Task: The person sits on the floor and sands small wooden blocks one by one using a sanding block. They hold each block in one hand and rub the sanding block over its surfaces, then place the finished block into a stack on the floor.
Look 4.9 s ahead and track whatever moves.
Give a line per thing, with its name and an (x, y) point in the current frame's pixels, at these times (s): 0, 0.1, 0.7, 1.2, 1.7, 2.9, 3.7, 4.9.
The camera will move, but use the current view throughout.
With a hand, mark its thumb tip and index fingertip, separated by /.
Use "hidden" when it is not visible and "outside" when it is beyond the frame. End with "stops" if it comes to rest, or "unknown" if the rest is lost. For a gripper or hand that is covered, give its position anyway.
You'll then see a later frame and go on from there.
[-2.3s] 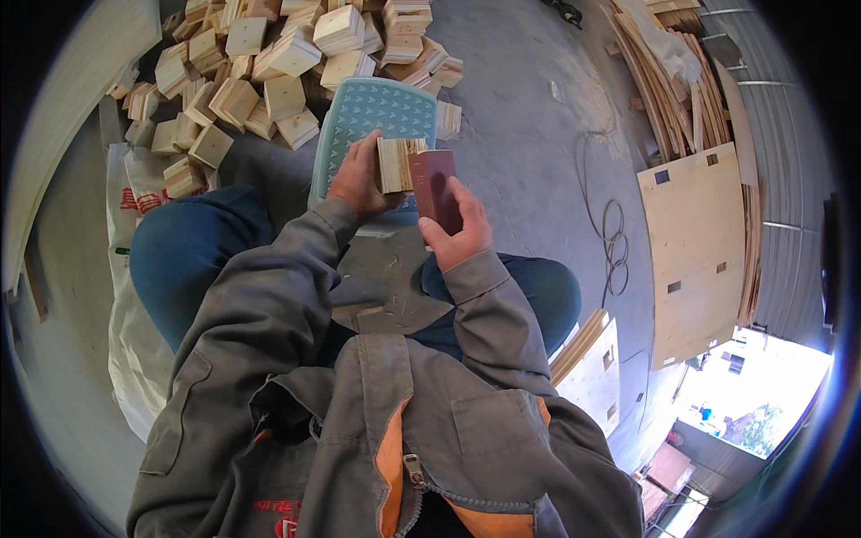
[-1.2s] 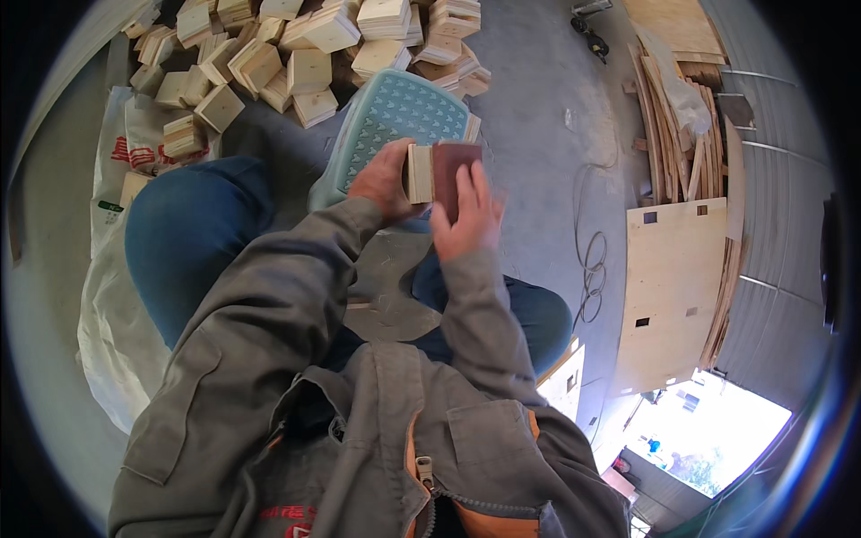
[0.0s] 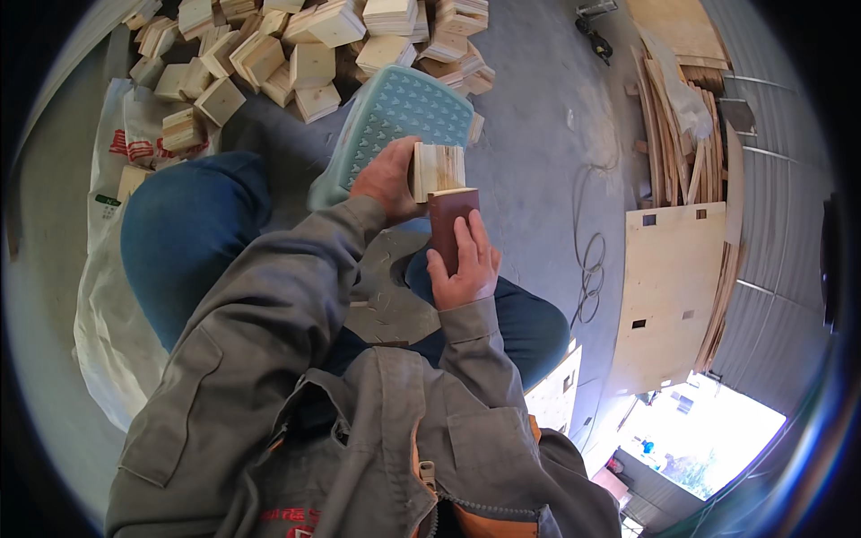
layered plywood block: (439, 171) (436, 167) (439, 162) (420, 170) (440, 162) (442, 169) (433, 171) (442, 171)
reddish-brown sanding block: (455, 230) (456, 202) (447, 197) (445, 150) (446, 212) (446, 230) (460, 186) (473, 221)
right hand: (435, 254)/(460, 216) (436, 223)/(460, 186) (423, 223)/(450, 184) (422, 173)/(448, 137) (424, 236)/(447, 197) (426, 257)/(440, 219) (436, 210)/(458, 172) (448, 242)/(470, 207)

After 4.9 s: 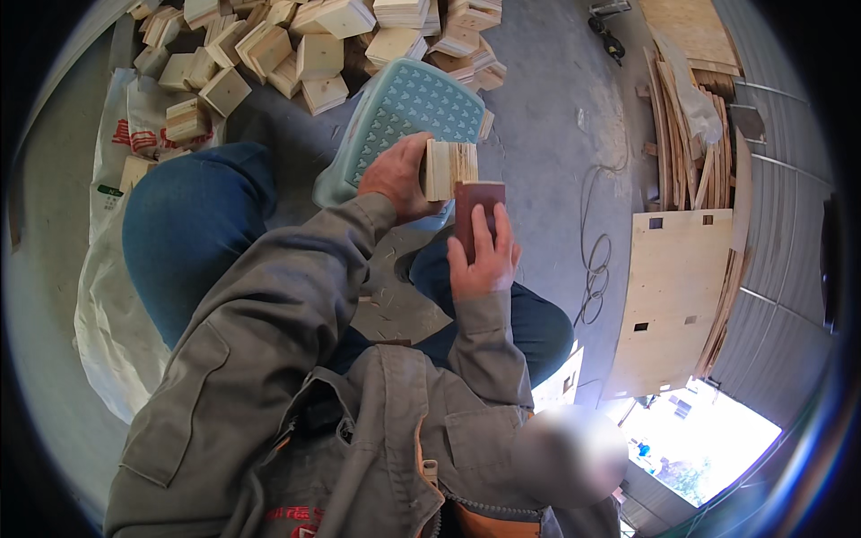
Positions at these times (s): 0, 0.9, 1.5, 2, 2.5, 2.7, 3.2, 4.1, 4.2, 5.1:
reddish-brown sanding block: (480, 222) (483, 197) (487, 154) (484, 227) (482, 144) (482, 154) (487, 211) (486, 226) (486, 221) (478, 227)
right hand: (455, 242)/(478, 207) (458, 218)/(480, 182) (465, 176)/(484, 141) (460, 247)/(480, 213) (461, 168)/(479, 132) (460, 179)/(479, 142) (464, 233)/(485, 198) (461, 249)/(488, 214) (465, 242)/(493, 208) (489, 230)/(488, 204)

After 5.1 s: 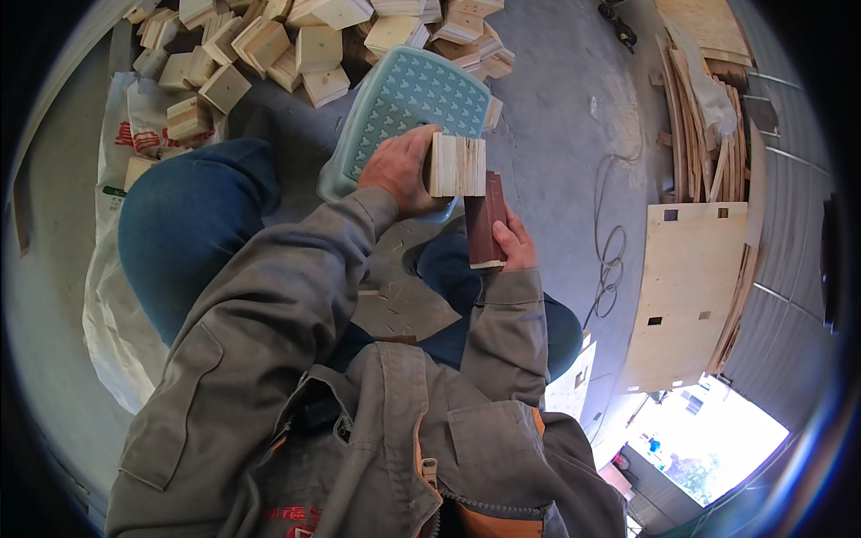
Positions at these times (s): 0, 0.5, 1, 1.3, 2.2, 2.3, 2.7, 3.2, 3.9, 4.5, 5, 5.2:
layered plywood block: (457, 165) (459, 168) (458, 167) (458, 163) (440, 160) (443, 151) (443, 156) (447, 174) (451, 165) (463, 188) (455, 181) (455, 181)
reddish-brown sanding block: (486, 221) (496, 156) (499, 205) (535, 245) (578, 239) (577, 240) (568, 240) (558, 236) (558, 239) (552, 238) (549, 237) (545, 235)
left hand: (447, 192)/(437, 128) (447, 194)/(439, 130) (448, 192)/(439, 130) (447, 191)/(438, 126) (426, 195)/(426, 125) (424, 188)/(432, 119) (416, 192)/(440, 140) (424, 202)/(446, 176) (456, 198)/(461, 189) (478, 169)/(476, 161) (467, 150)/(461, 124) (453, 175)/(425, 87)
right hand: (496, 224)/(496, 197) (507, 156)/(502, 134) (505, 209)/(502, 181) (542, 254)/(544, 222) (591, 250)/(589, 222) (588, 251)/(587, 223) (576, 249)/(576, 220) (563, 243)/(568, 217) (559, 250)/(569, 222) (553, 251)/(564, 223) (549, 250)/(560, 222) (544, 246)/(557, 220)

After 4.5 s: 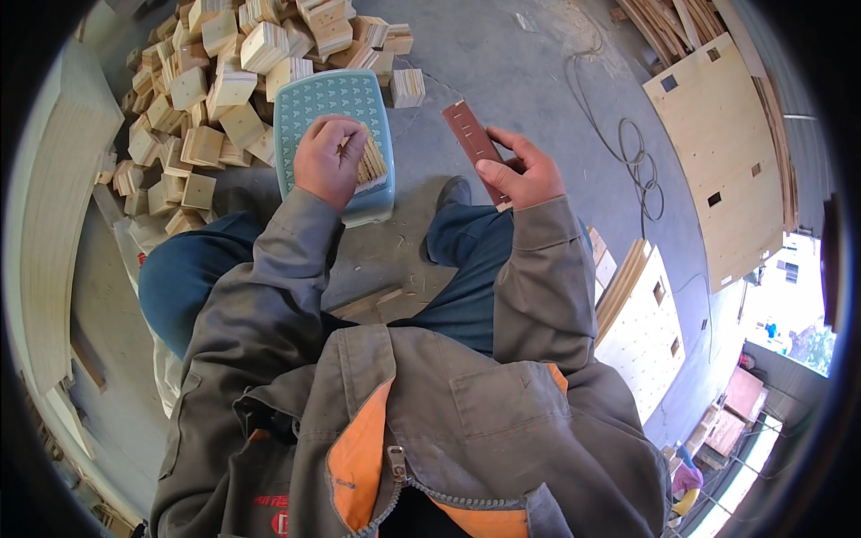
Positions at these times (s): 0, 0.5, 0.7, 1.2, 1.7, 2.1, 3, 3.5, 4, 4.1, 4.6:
reddish-brown sanding block: (478, 153) (478, 155) (479, 156) (451, 162) (410, 169) (399, 171) (398, 126) (419, 180) (388, 98) (416, 115) (405, 142)
left hand: (366, 139)/(360, 134) (341, 131)/(330, 115) (350, 157)/(297, 108) (368, 203)/(319, 125) (377, 190)/(331, 128) (377, 184)/(338, 136) stops
right hand: (480, 165)/(486, 133) (479, 167)/(485, 135) (478, 167)/(487, 135) (443, 179)/(461, 138) (405, 201)/(418, 148) (389, 202)/(396, 154) (399, 130)/(410, 102) (411, 196)/(429, 153) (383, 122)/(400, 83) (412, 135)/(429, 99) (400, 152)/(408, 122)

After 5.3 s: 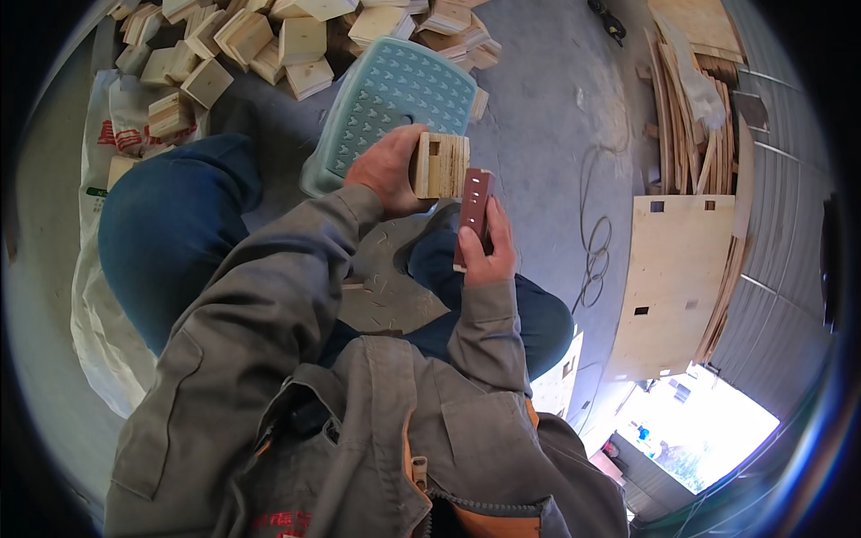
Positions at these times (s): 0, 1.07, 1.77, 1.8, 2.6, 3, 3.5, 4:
reddish-brown sanding block: (472, 219) (479, 217) (475, 179) (475, 191) (472, 126) (463, 221) (474, 112) (461, 221)
right hand: (464, 232)/(490, 199) (481, 223)/(488, 196) (455, 198)/(483, 163) (452, 209)/(481, 174) (446, 147)/(470, 112) (435, 246)/(463, 210) (454, 131)/(474, 96) (434, 244)/(458, 209)

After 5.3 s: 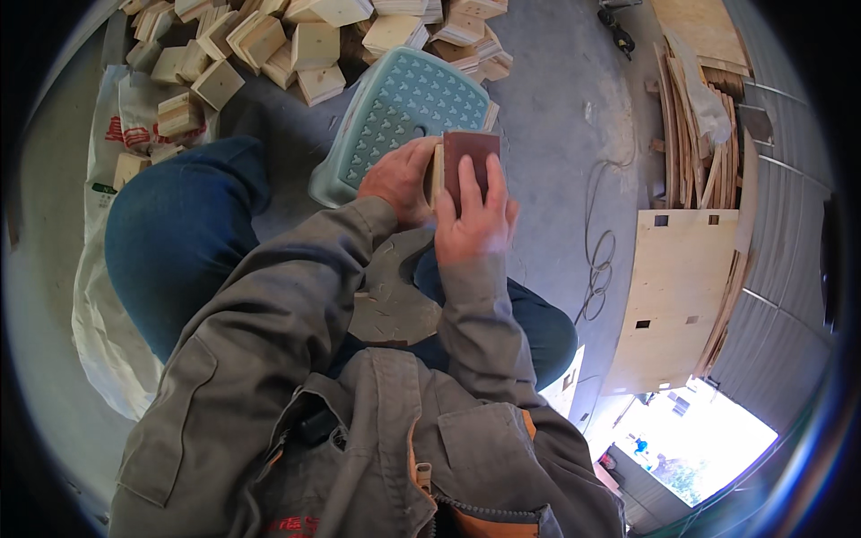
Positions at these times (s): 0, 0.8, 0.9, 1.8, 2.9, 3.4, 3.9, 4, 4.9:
layered plywood block: (439, 175) (459, 171) (453, 167) (458, 170) (459, 173) (458, 176) stops
reddish-brown sanding block: (472, 175) (474, 222) (472, 210) (472, 227) (482, 223) (496, 156) (491, 218) (492, 202) (479, 243)
right hand: (441, 195)/(463, 161) (444, 243)/(467, 211) (443, 230)/(466, 198) (446, 246)/(470, 213) (455, 241)/(482, 211) (476, 174)/(500, 145) (471, 234)/(497, 204) (480, 213)/(504, 185) (493, 238)/(488, 225)

